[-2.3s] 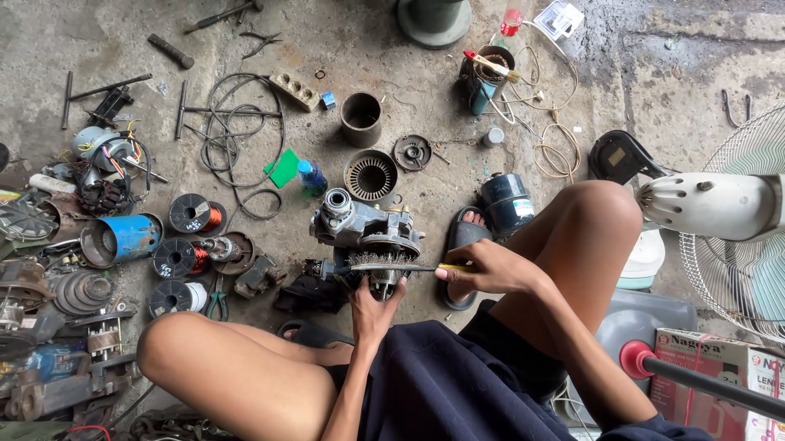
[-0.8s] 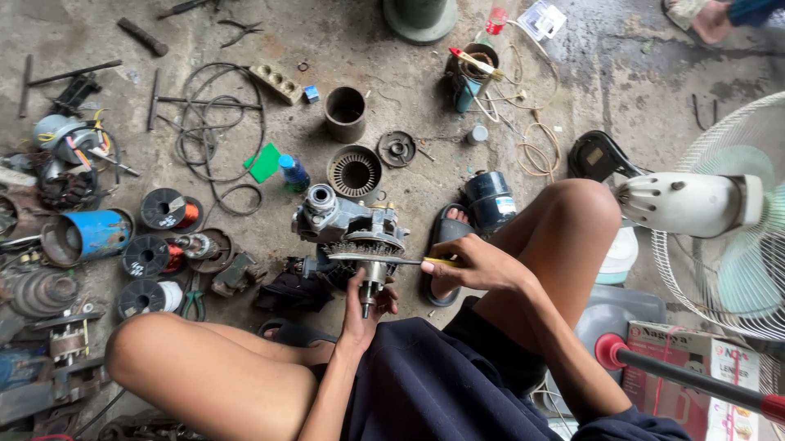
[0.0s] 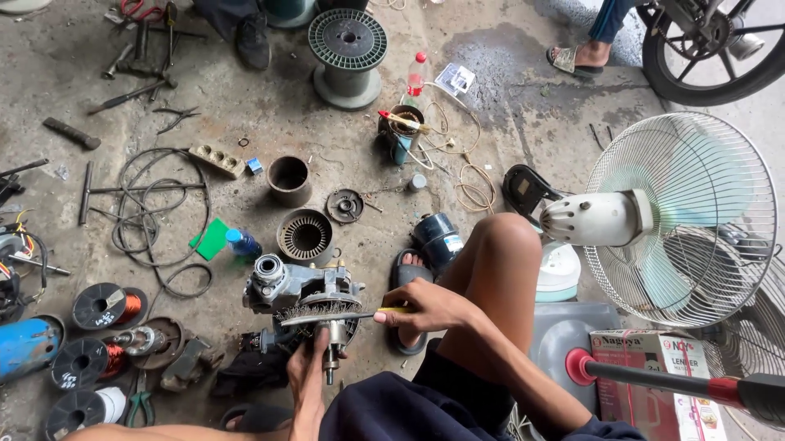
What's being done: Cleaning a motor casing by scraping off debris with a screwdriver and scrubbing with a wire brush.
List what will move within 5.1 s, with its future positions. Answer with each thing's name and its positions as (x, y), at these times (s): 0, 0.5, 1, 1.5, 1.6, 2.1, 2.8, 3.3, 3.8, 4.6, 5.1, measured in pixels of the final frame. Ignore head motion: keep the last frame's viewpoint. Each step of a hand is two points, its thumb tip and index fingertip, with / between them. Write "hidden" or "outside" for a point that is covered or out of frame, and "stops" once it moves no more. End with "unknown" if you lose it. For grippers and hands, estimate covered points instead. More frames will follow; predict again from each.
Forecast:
wire brush with yellow handle: (353, 315) (356, 309) (356, 307) (354, 309) (354, 307) (355, 310) (358, 311) (347, 312) (355, 322) (338, 326) (337, 331)
grey pump motor with exposed rotor: (314, 301) (316, 296) (317, 293) (316, 295) (316, 292) (314, 297) (315, 296) (301, 294) (315, 304) (299, 302) (297, 301)
left hand: (324, 336)/(331, 338) (342, 356)/(333, 368) (318, 354)/(344, 366) (334, 371)/(324, 374) (334, 372)/(328, 375) (330, 374)/(343, 384) (328, 372)/(341, 385) (341, 357)/(317, 372) (323, 343)/(339, 351) (339, 337)/(327, 341) (341, 342)/(328, 342)
right hand: (379, 323)/(387, 313) (379, 316)/(391, 312) (379, 314)/(390, 310) (377, 314)/(391, 311) (377, 314)/(390, 310) (376, 315)/(390, 313) (379, 316)/(391, 315) (378, 320)/(388, 323) (382, 331)/(392, 332) (366, 345)/(376, 336) (365, 354)/(377, 341)

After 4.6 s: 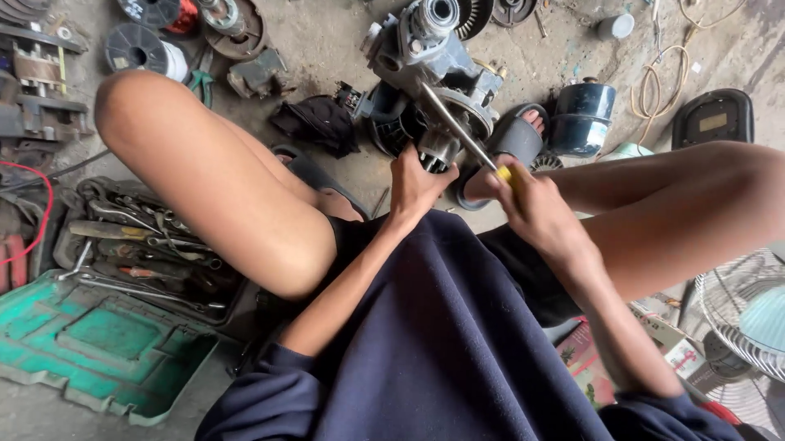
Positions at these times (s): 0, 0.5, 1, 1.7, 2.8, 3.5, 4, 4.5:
wire brush with yellow handle: (476, 147) (480, 151) (463, 135) (476, 131) (477, 156) (461, 159) (468, 157) (511, 159)
grey pump motor with exposed rotor: (435, 88) (433, 85) (434, 87) (453, 82) (449, 96) (451, 101) (439, 100) (447, 88)
left hand: (449, 158)/(433, 152) (447, 164)/(431, 154) (445, 160)/(433, 153) (458, 165)/(438, 149) (458, 161)/(444, 156) (453, 173)/(437, 167) (442, 177)/(433, 178) (448, 161)/(412, 136)
right hand: (495, 188)/(503, 186) (498, 198)/(509, 193) (477, 170)/(487, 171) (498, 186)/(507, 169) (496, 194)/(503, 188) (475, 195)/(483, 189) (488, 188)/(493, 201) (534, 201)/(528, 205)

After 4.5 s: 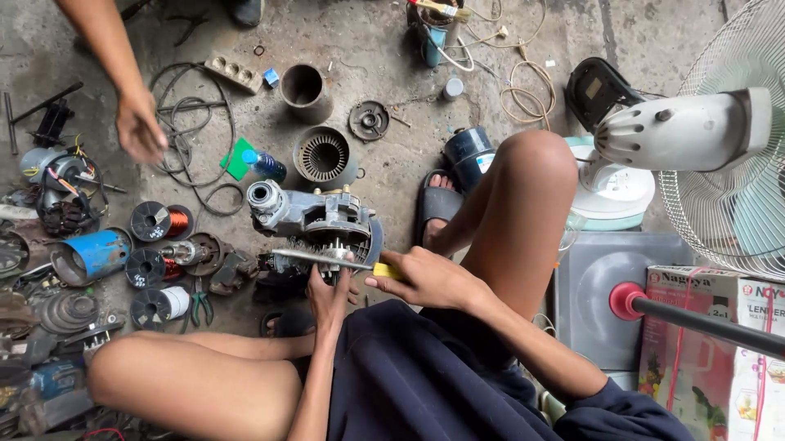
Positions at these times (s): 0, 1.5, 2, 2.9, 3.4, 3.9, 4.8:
wire brush with yellow handle: (345, 262) (350, 226) (353, 215) (283, 188) (319, 155) (326, 149) (333, 148)
left hand: (348, 268)/(324, 262) (324, 253)/(335, 259) (323, 258)/(328, 258) (333, 255)/(330, 249) (317, 252)/(325, 254) (305, 254)/(315, 252) (314, 249)/(338, 257)
right hand: (372, 281)/(389, 277) (365, 251)/(387, 268) (366, 246)/(389, 261) (309, 197)/(341, 181) (340, 167)/(371, 156) (350, 167)/(380, 157) (356, 163)/(383, 155)

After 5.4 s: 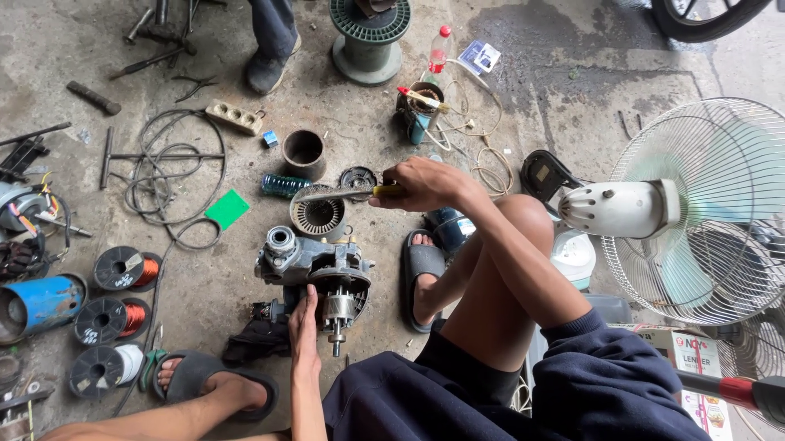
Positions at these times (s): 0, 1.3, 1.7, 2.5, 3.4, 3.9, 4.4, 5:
left hand: (310, 290)/(324, 295) (310, 295)/(318, 297) (312, 291)/(333, 298) (325, 294)/(336, 293) (295, 295)/(314, 312) (311, 302)/(318, 316) (297, 301)/(314, 309) (313, 292)/(314, 294)

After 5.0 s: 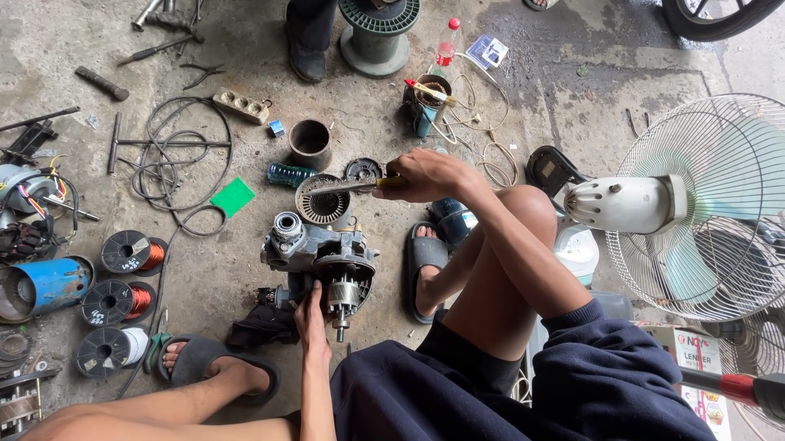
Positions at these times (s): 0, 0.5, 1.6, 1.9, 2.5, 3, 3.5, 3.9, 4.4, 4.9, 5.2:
left hand: (319, 282)/(320, 285) (327, 277)/(325, 281) (356, 285)/(342, 290) (355, 285)/(342, 297) (332, 282)/(358, 295) (337, 283)/(347, 291) (365, 290)/(335, 293) (336, 285)/(354, 295) (342, 281)/(360, 305) stops

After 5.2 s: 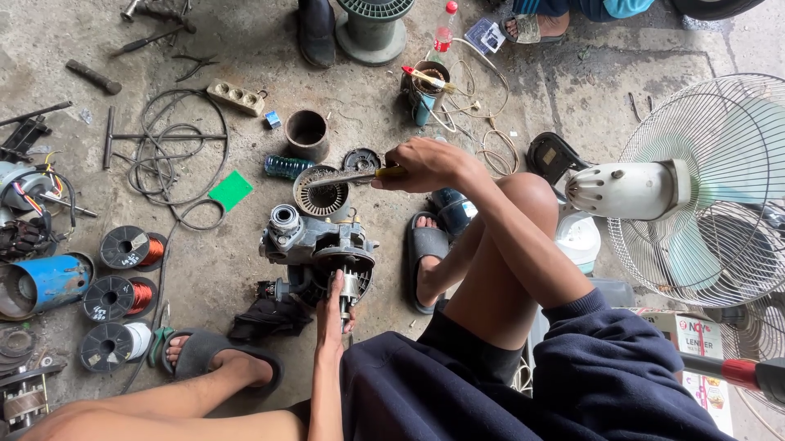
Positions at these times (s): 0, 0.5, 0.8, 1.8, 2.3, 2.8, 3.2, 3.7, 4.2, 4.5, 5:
left hand: (338, 270)/(358, 297) (355, 310)/(347, 306) (350, 322)/(336, 308) (346, 326)/(344, 337) (347, 323)/(352, 327) (349, 322)/(348, 328) (360, 314)/(333, 310) (361, 314)/(336, 311) (354, 311)/(347, 321) stops

